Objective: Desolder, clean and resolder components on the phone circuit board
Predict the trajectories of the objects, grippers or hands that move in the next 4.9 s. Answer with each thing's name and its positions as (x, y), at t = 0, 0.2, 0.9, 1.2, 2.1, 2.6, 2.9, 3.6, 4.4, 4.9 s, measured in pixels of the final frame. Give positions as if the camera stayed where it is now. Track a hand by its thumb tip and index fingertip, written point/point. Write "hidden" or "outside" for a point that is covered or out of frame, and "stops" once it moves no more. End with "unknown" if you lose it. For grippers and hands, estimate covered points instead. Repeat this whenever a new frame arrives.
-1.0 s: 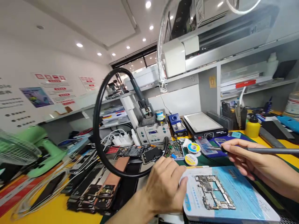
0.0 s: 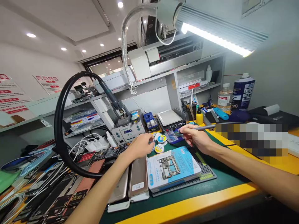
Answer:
dark gray soldering iron: (199, 129) (200, 127) (200, 127) (199, 128) (199, 128) (199, 127) (198, 131) (190, 134) (183, 141) (186, 143)
pale green desoldering wick spool: (134, 113) (134, 113) (134, 113) (134, 113) (135, 113) (136, 113) (159, 157) (157, 160) (162, 163) (163, 162)
left hand: (156, 144)/(153, 140) (157, 140)/(155, 136) (121, 122)/(118, 121) (101, 120)/(98, 119) (137, 117)/(134, 115) (141, 117)/(138, 113) (159, 162)/(162, 158) (151, 165)/(161, 159) (154, 165)/(163, 163) (154, 163)/(163, 162)
right hand: (178, 128)/(177, 129) (179, 126)/(178, 127) (181, 124)/(181, 127) (181, 124)/(181, 128) (179, 125)/(179, 127) (180, 124)/(179, 127) (175, 130)/(176, 136) (175, 143)/(176, 142) (172, 149)/(175, 149) (173, 152)/(174, 152)

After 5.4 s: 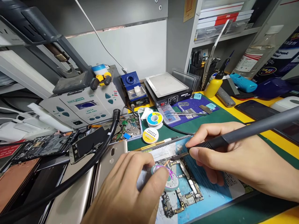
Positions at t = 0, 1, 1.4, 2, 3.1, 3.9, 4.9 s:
dark gray soldering iron: (222, 141) (227, 144) (231, 148) (235, 171) (225, 194) (226, 202) (228, 201)
left hand: (141, 176)/(164, 172) (169, 177)/(170, 162) (142, 175)/(162, 170) (141, 176)/(161, 171) (141, 175)/(161, 172) (143, 175)/(162, 170) (167, 180)/(169, 165)
right hand: (187, 161)/(191, 156) (187, 160)/(195, 159) (192, 164)/(196, 155) (200, 165)/(201, 176) (204, 187)/(195, 192) (200, 179)/(190, 185) (205, 176)/(193, 188)

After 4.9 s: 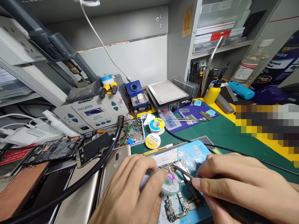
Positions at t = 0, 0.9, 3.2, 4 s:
dark gray soldering iron: (227, 205) (224, 205) (228, 132) (224, 134)
pale green desoldering wick spool: (168, 183) (167, 180) (140, 181) (145, 178)
left hand: (169, 184)/(171, 170) (157, 180)/(167, 170) (150, 186)/(141, 182) (159, 185)/(148, 188)
right hand: (205, 180)/(193, 192) (204, 185)/(192, 192) (199, 144)/(204, 144) (198, 144)/(204, 145)

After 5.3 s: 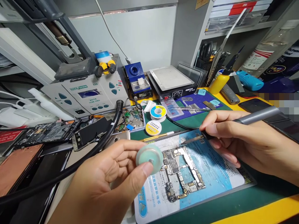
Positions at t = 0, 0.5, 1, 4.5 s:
dark gray soldering iron: (236, 123) (236, 128) (228, 131) (234, 203)
left hand: (163, 157)/(152, 151) (160, 156)/(153, 150) (156, 159)/(155, 157) (157, 158)/(152, 154)
right hand: (202, 128)/(210, 138) (202, 129)/(209, 141) (199, 129)/(206, 141) (194, 209)/(200, 190)

